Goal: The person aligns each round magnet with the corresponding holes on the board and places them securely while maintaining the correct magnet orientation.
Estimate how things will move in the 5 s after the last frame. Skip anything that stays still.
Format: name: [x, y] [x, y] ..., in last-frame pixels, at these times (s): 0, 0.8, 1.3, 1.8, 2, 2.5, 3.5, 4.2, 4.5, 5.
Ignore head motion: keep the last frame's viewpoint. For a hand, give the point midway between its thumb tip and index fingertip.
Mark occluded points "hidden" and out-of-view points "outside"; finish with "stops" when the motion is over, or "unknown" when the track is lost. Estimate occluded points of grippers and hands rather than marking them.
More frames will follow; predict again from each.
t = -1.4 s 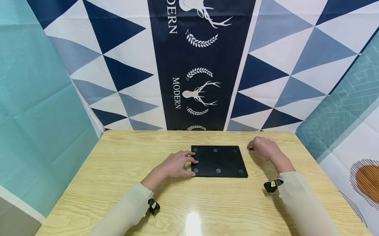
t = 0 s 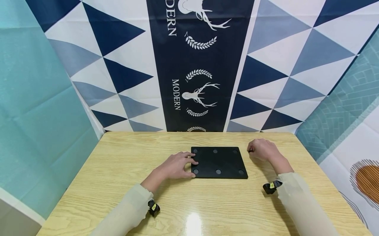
small dark round magnet: [250, 151] [251, 152] [251, 152] [249, 152] [248, 153] [246, 154] [245, 161] [242, 167] [242, 169] [241, 170]
right hand: [256, 153] [256, 154] [255, 153] [254, 154] [253, 155] [253, 157] [250, 164] [249, 170] [249, 173] [248, 174]

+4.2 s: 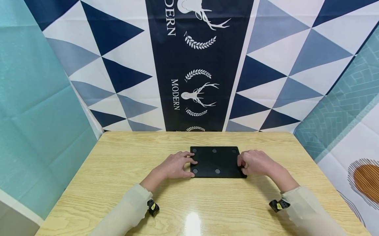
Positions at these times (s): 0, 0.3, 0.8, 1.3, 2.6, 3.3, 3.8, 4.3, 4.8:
right hand: [248, 170] [248, 172] [247, 174] [246, 174] [246, 170] [252, 164] [258, 159] [261, 155] [266, 154]

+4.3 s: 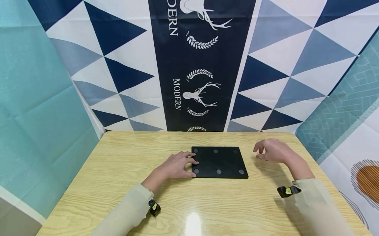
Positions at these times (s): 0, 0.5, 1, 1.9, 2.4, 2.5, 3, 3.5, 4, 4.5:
small dark round magnet: [267, 160] [267, 160] [267, 160] [266, 158] [265, 158] [265, 158] [265, 159] [263, 157] [259, 154] [254, 152]
right hand: [262, 156] [268, 154] [271, 157] [275, 161] [275, 161] [275, 161] [273, 161] [270, 160] [266, 158] [259, 155]

